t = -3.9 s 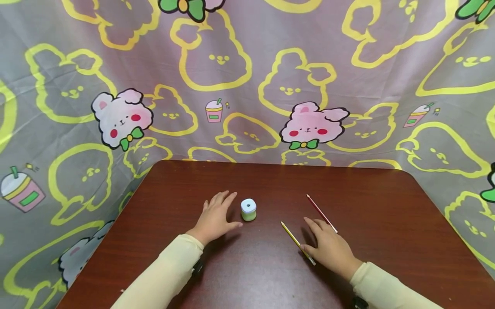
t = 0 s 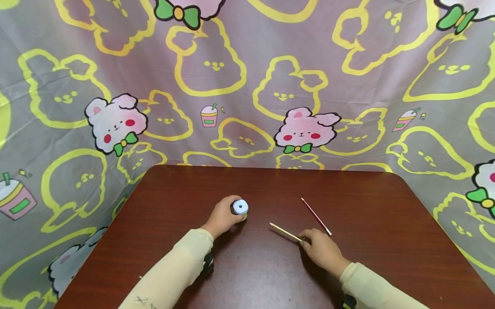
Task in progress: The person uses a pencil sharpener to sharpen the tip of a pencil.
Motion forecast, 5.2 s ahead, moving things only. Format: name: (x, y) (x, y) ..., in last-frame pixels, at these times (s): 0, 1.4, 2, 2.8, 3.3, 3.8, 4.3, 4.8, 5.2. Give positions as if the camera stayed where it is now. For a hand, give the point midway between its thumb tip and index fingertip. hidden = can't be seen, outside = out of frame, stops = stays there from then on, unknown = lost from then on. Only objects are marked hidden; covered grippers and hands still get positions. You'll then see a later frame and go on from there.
green and white pencil sharpener: (240, 209) (235, 213) (240, 217) (244, 217) (247, 217) (247, 218) (247, 220) stops
yellow pencil: (291, 236) (292, 222) (288, 220) (285, 215) (285, 213) (281, 214) (276, 217) stops
left hand: (243, 209) (238, 213) (240, 216) (244, 216) (246, 217) (246, 218) (247, 220) (250, 223) (251, 223)
right hand: (300, 242) (303, 227) (300, 223) (298, 217) (298, 215) (294, 216) (290, 216) (287, 219) (284, 221)

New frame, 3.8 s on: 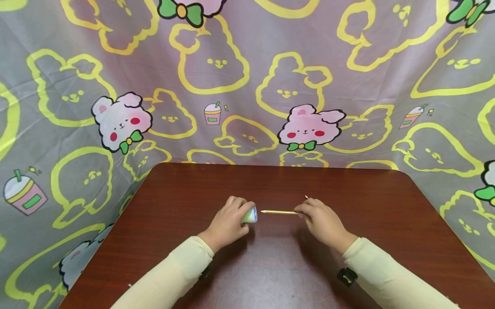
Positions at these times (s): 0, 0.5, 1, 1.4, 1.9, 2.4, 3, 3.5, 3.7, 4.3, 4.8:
right hand: (298, 214) (293, 214) (290, 216) (288, 218) (285, 220) (285, 220) (285, 217) (287, 218) (287, 217) stops

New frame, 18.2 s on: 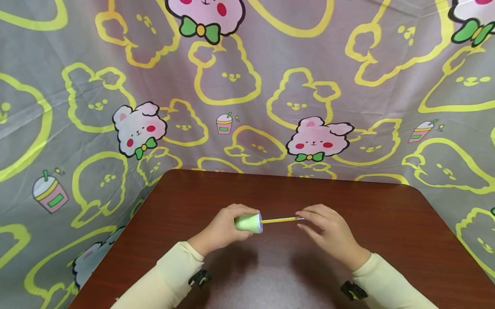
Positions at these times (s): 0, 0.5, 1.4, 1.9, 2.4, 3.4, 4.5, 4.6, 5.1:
yellow pencil: (278, 220) (280, 221) (279, 221) (279, 219) (281, 223) (282, 232) (280, 225) stops
right hand: (297, 221) (298, 221) (294, 221) (296, 220) (299, 223) (297, 238) (296, 227) stops

